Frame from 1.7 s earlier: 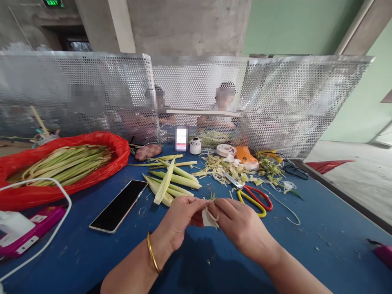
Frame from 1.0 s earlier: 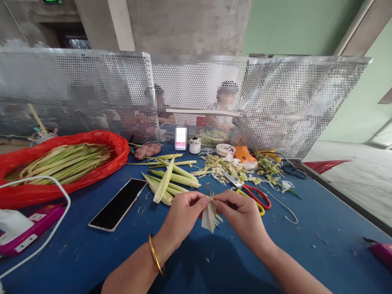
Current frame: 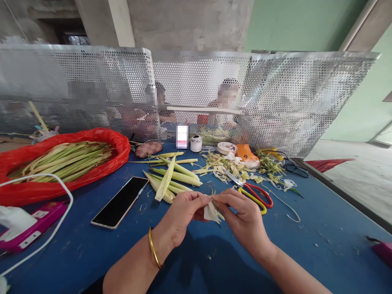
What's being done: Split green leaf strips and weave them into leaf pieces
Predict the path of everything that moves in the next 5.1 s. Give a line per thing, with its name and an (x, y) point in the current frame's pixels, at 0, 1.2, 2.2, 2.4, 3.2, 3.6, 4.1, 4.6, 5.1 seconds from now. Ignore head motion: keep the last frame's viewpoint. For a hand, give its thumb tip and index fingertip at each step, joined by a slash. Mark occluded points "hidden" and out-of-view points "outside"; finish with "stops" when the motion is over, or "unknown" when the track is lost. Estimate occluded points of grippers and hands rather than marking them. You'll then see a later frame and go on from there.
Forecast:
pale corn husk piece: (211, 212) (206, 237) (212, 190) (210, 193) (208, 195) (210, 192) (212, 194) (210, 193) (208, 195)
left hand: (216, 195)/(211, 207) (218, 224)/(209, 231) (218, 198)/(218, 201) (214, 198)/(215, 202) (209, 202)/(207, 207) (212, 199)/(213, 202) (214, 198)/(216, 203) (211, 195)/(213, 205) (210, 199)/(212, 204)
right hand: (216, 202)/(211, 203) (210, 223)/(212, 216) (221, 193)/(225, 192) (217, 197)/(221, 196) (214, 206)/(211, 207) (215, 202)/(213, 207) (213, 199)/(219, 198) (214, 200)/(219, 202) (215, 202)/(214, 206)

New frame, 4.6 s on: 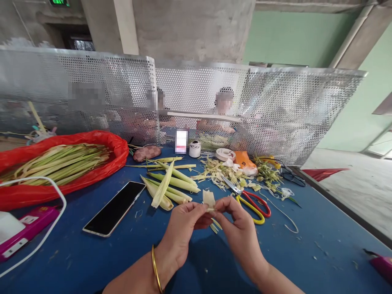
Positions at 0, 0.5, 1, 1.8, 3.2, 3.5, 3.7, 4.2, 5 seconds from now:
right hand: (212, 209)/(217, 211) (214, 211)/(212, 215) (213, 210)/(213, 215) (214, 206)/(217, 211) (212, 209)/(214, 208) (213, 209)/(214, 213) (214, 208)/(217, 211) (213, 209)/(215, 210) (215, 205)/(217, 200)

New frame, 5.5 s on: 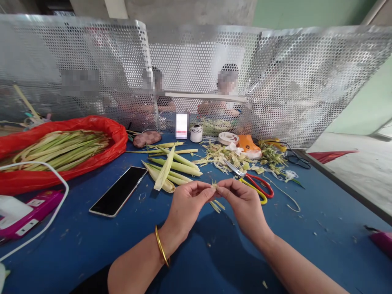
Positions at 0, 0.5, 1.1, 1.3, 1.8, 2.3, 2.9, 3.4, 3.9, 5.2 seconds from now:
pale corn husk piece: (214, 187) (213, 187) (210, 192) (212, 188) (208, 190) (204, 184) (195, 176) (190, 176) (193, 177) (210, 190)
red and yellow scissors: (249, 181) (249, 181) (249, 181) (249, 181) (249, 181) (245, 180) (233, 195) (218, 202) (217, 201) (239, 186)
left hand: (217, 189)/(216, 191) (214, 187)/(213, 189) (211, 185)/(210, 189) (214, 184)/(213, 185) (210, 183)/(211, 185) (206, 179)/(208, 183) (196, 173)/(196, 175) (197, 175)/(197, 176) (198, 177)/(199, 177) (210, 185)/(212, 188)
right hand: (216, 187)/(216, 190) (216, 189)/(214, 192) (211, 192)/(211, 192) (213, 191)/(213, 189) (220, 184)/(218, 184) (254, 190)/(248, 178) (223, 199)/(221, 177) (214, 205)/(213, 186) (214, 204)/(212, 186) (219, 189)/(215, 188)

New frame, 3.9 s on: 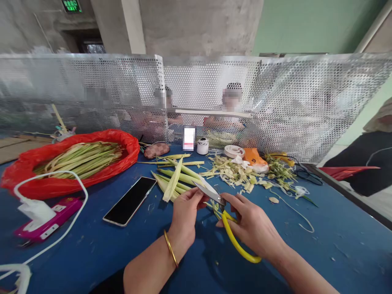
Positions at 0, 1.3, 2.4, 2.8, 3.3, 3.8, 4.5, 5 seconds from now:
pale corn husk piece: (202, 189) (218, 203) (225, 223) (232, 217) (232, 217) (234, 218) (233, 218) (237, 212)
red and yellow scissors: (226, 214) (247, 200) stops
tangled white string bundle: (301, 191) (301, 191) (301, 191) (301, 191) (301, 191) (301, 191) (297, 185) (309, 195)
left hand: (207, 189)/(207, 189) (218, 198)/(220, 201) (226, 229)/(225, 244) (237, 216)/(237, 229) (238, 218)/(234, 228) (242, 218)/(238, 232) (238, 216)/(236, 230) (242, 213)/(241, 222)
right hand: (222, 217)/(220, 199) (227, 202)/(223, 201) (231, 226)/(227, 235) (305, 187)/(298, 187) (288, 188)/(290, 183) (328, 195)/(319, 202) (301, 182)/(303, 179) (322, 185)/(317, 189)

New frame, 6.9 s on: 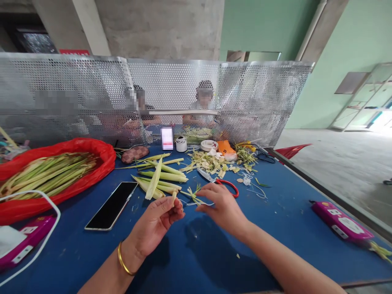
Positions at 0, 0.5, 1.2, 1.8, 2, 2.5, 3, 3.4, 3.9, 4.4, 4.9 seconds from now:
pale corn husk piece: (175, 195) (160, 192) (165, 196) (208, 222) (205, 223) (177, 227) (164, 224) (165, 226) (164, 221) (192, 204) (186, 199)
single white string: (195, 204) (198, 199) (209, 209) (216, 230) (217, 235) (206, 224) (183, 233) (186, 234) (202, 220) (208, 228) (207, 223)
left hand: (177, 199)/(178, 204) (161, 196)/(163, 196) (167, 199)/(170, 196) (210, 225)/(214, 229) (206, 225)/(211, 227) (177, 231)/(178, 236) (168, 233)/(167, 237) (168, 229)/(167, 238) (166, 223)/(168, 230) (197, 206)/(195, 213) (187, 199)/(185, 206)
right hand: (197, 205)/(195, 196) (209, 196)/(214, 206) (230, 203)/(232, 214) (221, 224)/(224, 236) (221, 230)/(227, 244) (236, 211)/(236, 212) (191, 233)/(192, 251) (205, 232)/(202, 247) (239, 208)/(240, 221) (200, 202)/(199, 200) (200, 187)/(200, 193)

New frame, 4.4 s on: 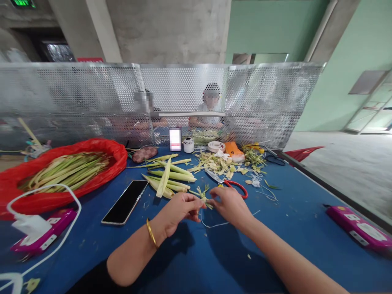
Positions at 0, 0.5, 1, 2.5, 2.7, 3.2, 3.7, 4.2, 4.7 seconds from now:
pale corn husk piece: (203, 201) (195, 197) (200, 193) (194, 199) (193, 199) (195, 199) (196, 199) (206, 191) (202, 194)
tied green leaf strip figure: (204, 196) (207, 188) (205, 191) (200, 192) (201, 191) (201, 192) (203, 192) (200, 197) (199, 197)
single white string: (219, 225) (218, 220) stops
left hand: (207, 203)/(205, 210) (197, 197)/(195, 204) (201, 194)/(203, 201) (206, 201)/(206, 204) (204, 201)/(207, 203) (202, 201)/(205, 204) (202, 201)/(208, 202) (203, 196)/(201, 203) (203, 200)/(204, 194)
right hand: (209, 200)/(208, 198) (209, 186)/(209, 192) (206, 183)/(206, 189) (203, 197)/(201, 203) (204, 199)/(200, 203) (203, 201)/(200, 205) (205, 198)/(203, 205) (208, 190)/(211, 194) (204, 191)/(206, 196)

